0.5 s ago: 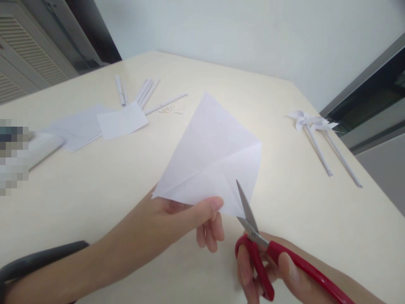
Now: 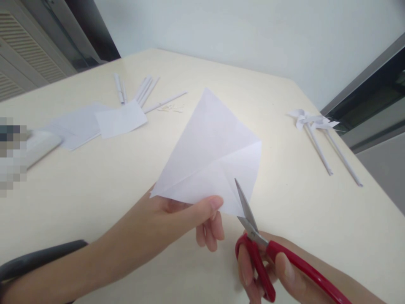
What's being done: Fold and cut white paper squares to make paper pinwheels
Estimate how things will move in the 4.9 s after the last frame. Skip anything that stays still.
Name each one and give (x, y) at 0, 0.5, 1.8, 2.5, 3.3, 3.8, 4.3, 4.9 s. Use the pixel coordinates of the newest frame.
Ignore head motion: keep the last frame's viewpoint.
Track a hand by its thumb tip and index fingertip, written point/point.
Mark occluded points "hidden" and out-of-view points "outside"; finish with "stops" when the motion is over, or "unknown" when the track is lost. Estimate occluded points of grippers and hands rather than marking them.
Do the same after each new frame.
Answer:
creased white paper square: (213, 157) (213, 157) (215, 159) (214, 165) (217, 171) (218, 176) (221, 181) (219, 184)
left hand: (222, 202)/(219, 243) (223, 199)/(221, 239) (226, 200)/(225, 247) (228, 202)/(227, 250) (233, 210)/(227, 259) (235, 211)/(222, 267) (235, 222)/(230, 270) (232, 216)/(228, 259)
right hand: (268, 249)/(245, 292) (274, 251)/(254, 302) (278, 260)/(265, 303) (279, 262)/(262, 302) (273, 264)/(261, 299) (274, 262)/(260, 298) (276, 262)/(258, 303) (269, 266)/(247, 299)

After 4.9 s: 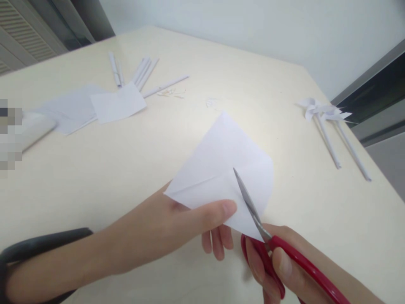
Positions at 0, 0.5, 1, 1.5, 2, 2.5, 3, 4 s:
creased white paper square: (225, 173) (228, 172) (229, 172) (228, 174) (231, 180) (233, 184) (232, 183) (216, 157)
left hand: (239, 207)/(234, 249) (237, 205)/(235, 249) (234, 208)/(228, 250) (237, 208)/(230, 252) (237, 213)/(231, 256) (243, 216)/(239, 259) (243, 216)/(235, 263) (207, 181)/(172, 226)
right hand: (279, 259)/(251, 288) (281, 253)/(241, 266) (276, 251)/(244, 274) (269, 253)/(243, 282) (275, 249)/(237, 268) (276, 248)/(234, 267) (264, 246)/(251, 290) (283, 233)/(269, 297)

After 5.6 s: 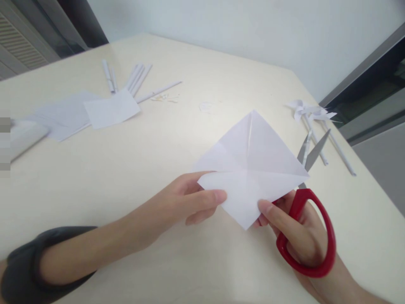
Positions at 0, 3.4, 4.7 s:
creased white paper square: (248, 169) (199, 150) (191, 144)
red-handled scissors: (304, 196) (257, 228) (258, 227)
left hand: (230, 192)/(206, 216) (225, 189)/(216, 221) (216, 190)/(198, 229)
right hand: (255, 198)/(262, 221) (260, 243)/(244, 279) (245, 255)/(256, 285)

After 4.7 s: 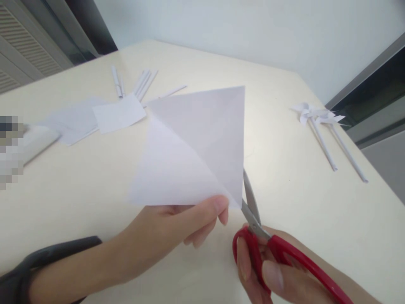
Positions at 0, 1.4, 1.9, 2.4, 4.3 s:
creased white paper square: (196, 150) (211, 155) (206, 161) (209, 153) (210, 152)
red-handled scissors: (266, 239) (260, 244) stops
left hand: (221, 198)/(202, 239) (230, 197)/(232, 227) (229, 195)/(226, 226) (225, 201)/(227, 228) (224, 199)/(224, 228)
right hand: (253, 271)/(264, 303) (257, 266)/(246, 296) unknown

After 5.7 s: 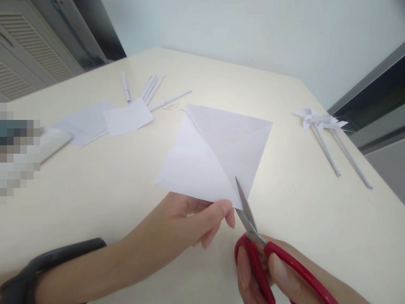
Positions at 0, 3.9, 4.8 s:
left hand: (229, 204)/(229, 231) (228, 209)/(228, 237) (229, 205)/(227, 240)

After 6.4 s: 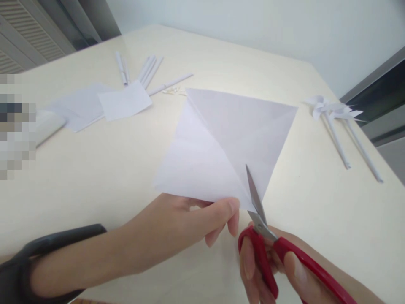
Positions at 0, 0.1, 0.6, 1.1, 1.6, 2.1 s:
creased white paper square: (223, 148) (222, 148) (226, 152) (232, 146) (234, 148) (236, 148)
left hand: (233, 202)/(229, 240) (233, 203)/(226, 241) (236, 197)/(235, 230) (233, 201)/(226, 238) (236, 201)/(231, 241) (235, 204)/(229, 243)
right hand: (291, 263)/(253, 294) (293, 264)/(255, 291) (291, 265)/(256, 295) (298, 264)/(255, 291) (298, 264)/(248, 281) (299, 261)/(251, 290)

